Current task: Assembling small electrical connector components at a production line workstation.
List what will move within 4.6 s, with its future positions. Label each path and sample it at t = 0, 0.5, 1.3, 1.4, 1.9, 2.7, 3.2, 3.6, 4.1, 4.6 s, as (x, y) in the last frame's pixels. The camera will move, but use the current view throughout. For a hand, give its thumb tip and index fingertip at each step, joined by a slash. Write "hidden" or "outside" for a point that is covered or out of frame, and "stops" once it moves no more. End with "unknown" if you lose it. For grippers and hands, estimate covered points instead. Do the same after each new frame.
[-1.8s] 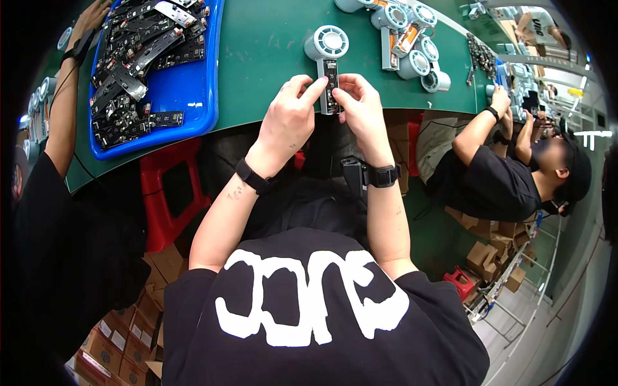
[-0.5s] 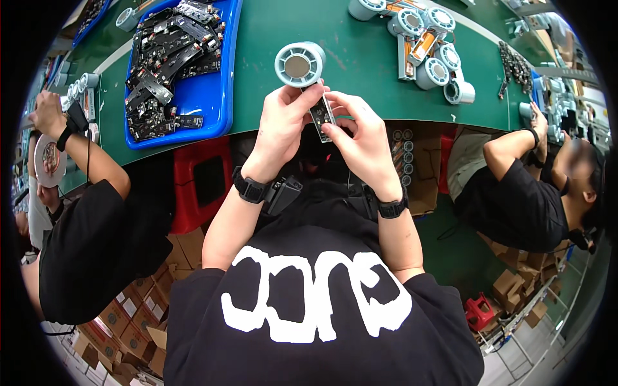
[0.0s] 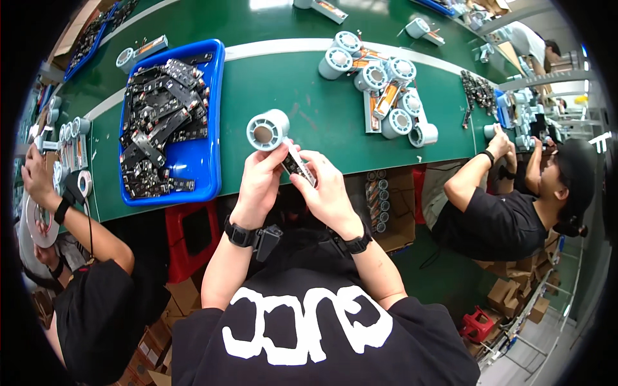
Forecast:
light blue handheld fan with black circuit board: (279, 144) (274, 42) (286, 3) (286, 3) (286, 3) (286, 3) (286, 3) hidden hidden hidden
light blue handheld fan housing with orange battery: (342, 63) (342, 63) (342, 63) (342, 63) (334, 70) (297, 104) stops
narrow black circuit board: hidden hidden hidden hidden hidden hidden (177, 134) (227, 153) (286, 188) (275, 173)
left hand: (284, 143)/(291, 140) (282, 140)/(278, 129) (283, 146)/(283, 145) (283, 146)/(283, 146) (280, 143)/(280, 143) (238, 185)/(236, 179) (167, 146)/(160, 134) (218, 173)/(219, 161) (291, 192)/(295, 184) (285, 175)/(290, 177)
right hand: (292, 177)/(300, 150) (272, 67)/(281, 57) (271, 71)/(271, 59) (293, 129)/(288, 115) (344, 73)/(334, 45) (302, 85)/(315, 80) (313, 132)/(315, 123) (304, 142)/(314, 127) (299, 173)/(298, 157) (313, 122)/(316, 119)

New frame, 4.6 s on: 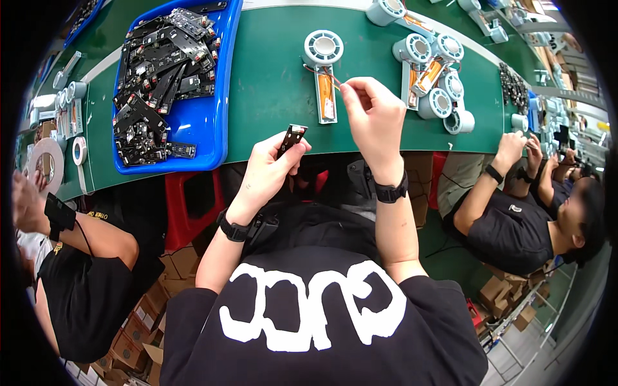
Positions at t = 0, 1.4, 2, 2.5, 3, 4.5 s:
narrow black circuit board: (291, 141) (279, 78) (276, 75) (293, 74) (300, 89) (290, 99)
left hand: (303, 144)/(307, 147) (307, 87)/(294, 89) (304, 83)/(294, 86) (290, 72)/(306, 78) (294, 90)/(303, 85) (293, 97)/(302, 75)
right hand: (342, 88)/(345, 84) (343, 85)/(345, 77) (349, 67)/(351, 63) (319, 74)/(320, 62) (317, 76)/(321, 71) (309, 85)/(311, 77)

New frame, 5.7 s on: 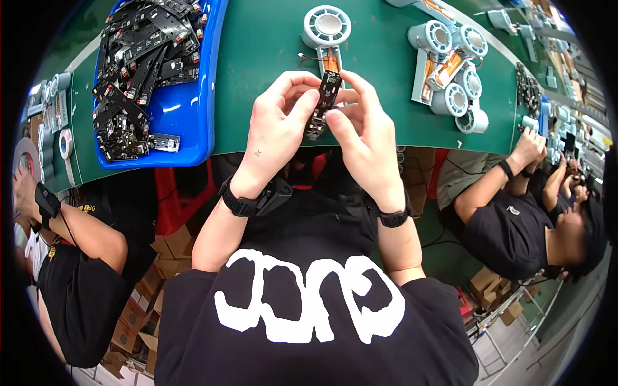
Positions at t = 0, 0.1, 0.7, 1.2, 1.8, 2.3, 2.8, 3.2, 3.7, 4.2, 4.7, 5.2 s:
light blue handheld fan housing with orange battery: (328, 49) (328, 49) (328, 49) (330, 45) (329, 40) (330, 40) (329, 41) (329, 40) (327, 35) (327, 35) (325, 37) (322, 39)
narrow black circuit board: (323, 102) (339, 95) (368, 83) (362, 93) (359, 96) (362, 93) (368, 95) (367, 95) (362, 96) (358, 91) (358, 89) (356, 85)
left hand: (319, 94)/(321, 74) (322, 99)/(325, 79) (318, 86)/(330, 75) (336, 77)/(339, 70) (339, 73)/(343, 67) (343, 74)/(346, 64) (343, 79)/(351, 70) (344, 78)/(343, 71) (345, 67)/(347, 61) (342, 66)/(347, 59) (339, 67)/(344, 59) (339, 70)/(341, 63)
right hand: (324, 109)/(344, 75) (327, 103)/(347, 69) (366, 76)/(361, 56) (360, 88)/(355, 63) (355, 98)/(352, 66) (359, 95)/(354, 65) (368, 90)/(358, 63) (367, 90)/(358, 63) (361, 91)/(353, 62) (353, 92)/(350, 60) (355, 91)/(350, 60) (357, 84)/(348, 63)

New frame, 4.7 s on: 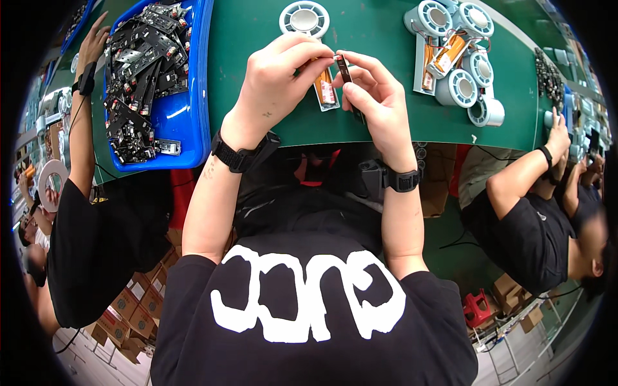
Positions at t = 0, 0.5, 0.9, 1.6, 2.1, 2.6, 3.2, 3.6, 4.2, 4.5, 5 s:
light blue handheld fan housing with orange battery: (308, 33) (307, 35) (306, 37) (311, 48) (313, 47) (313, 34) (323, 80) (309, 34) (310, 33) (309, 36) (309, 30)
narrow black circuit board: (349, 83) (347, 79) (342, 76) (358, 75) (363, 73) (364, 70) (353, 66) (350, 67) (349, 67) (350, 71) (344, 67)
left hand: (325, 62)/(328, 53) (327, 64)/(327, 57) (327, 69)/(325, 58) (289, 63)/(279, 48) (305, 66)/(305, 54) (332, 55)/(335, 48) (338, 57)/(334, 44) (339, 60)/(333, 48) (336, 64)/(330, 52) (336, 67)/(331, 55) (329, 66)/(333, 49)
right hand: (344, 85)/(338, 53) (347, 78)/(336, 56) (346, 83)/(332, 62) (360, 61)/(346, 44) (366, 59)/(352, 41) (364, 61)/(357, 43) (352, 72)/(348, 50) (350, 75)/(345, 52) (350, 78)/(344, 57) (348, 77)/(340, 58) (347, 81)/(335, 60)

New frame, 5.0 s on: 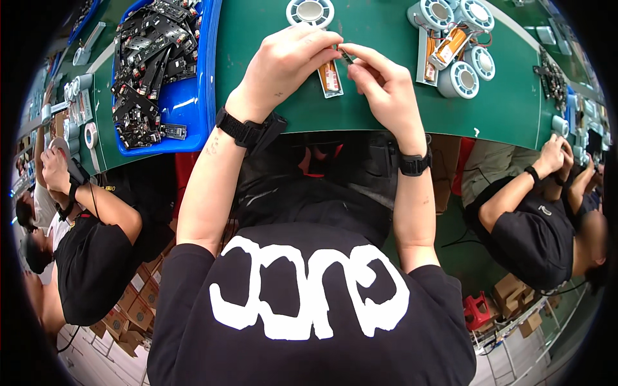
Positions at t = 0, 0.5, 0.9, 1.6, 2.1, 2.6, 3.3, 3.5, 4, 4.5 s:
light blue handheld fan housing with orange battery: (315, 23) (313, 25) (314, 29) (312, 38) (307, 33) (310, 33) (296, 36) (292, 37) stops
narrow black circuit board: (348, 59) (341, 58) (347, 63) (339, 50) (328, 53) (327, 51) (322, 54) (323, 53) (329, 46) (336, 57)
left hand: (334, 57)/(337, 41) (328, 53)/(329, 36) (319, 45)/(320, 37) (314, 41)/(310, 39) (315, 45)/(313, 41) (315, 52)/(316, 45) (308, 69)/(316, 43) (310, 72)/(320, 44) (294, 73)/(306, 65) (291, 72)/(303, 69)
right hand: (351, 72)/(339, 52) (345, 63)/(336, 44) (346, 44)/(336, 34) (336, 50)/(334, 37) (330, 59)/(331, 41) (328, 54)/(335, 36) (324, 49)/(336, 32) (323, 51)/(334, 34) (333, 57)/(354, 26) (342, 55)/(378, 23)

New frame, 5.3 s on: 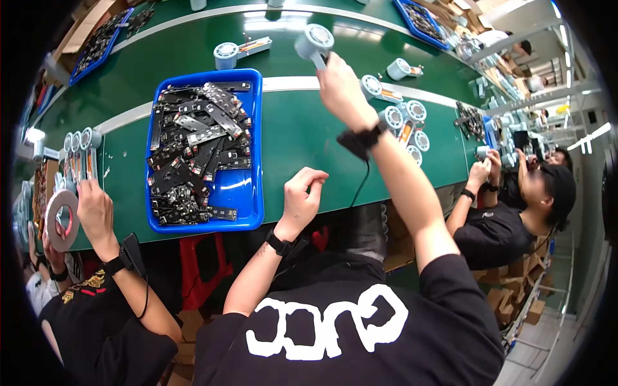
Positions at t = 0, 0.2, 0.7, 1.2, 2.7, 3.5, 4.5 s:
light blue handheld fan housing with orange battery: (318, 50) (333, 24) (359, 42) (359, 42) hidden hidden hidden
narrow black circuit board: (325, 59) (334, 56) (357, 50) (357, 50) hidden hidden hidden
light blue handheld fan housing with orange battery: (380, 91) (380, 91) (378, 96) (349, 160) (353, 150) stops
left hand: (320, 181)/(327, 179) (328, 171)/(334, 170) (318, 169)/(323, 167) (241, 178)/(238, 172) (317, 167)/(320, 157) (320, 169)/(320, 156) (321, 172)/(321, 160)
right hand: (321, 74)/(330, 63) (323, 41)/(334, 34) (366, 100)/(356, 72) (331, 139)/(338, 123) (330, 164)/(330, 158) (328, 166)/(329, 164) (328, 169)/(332, 168)

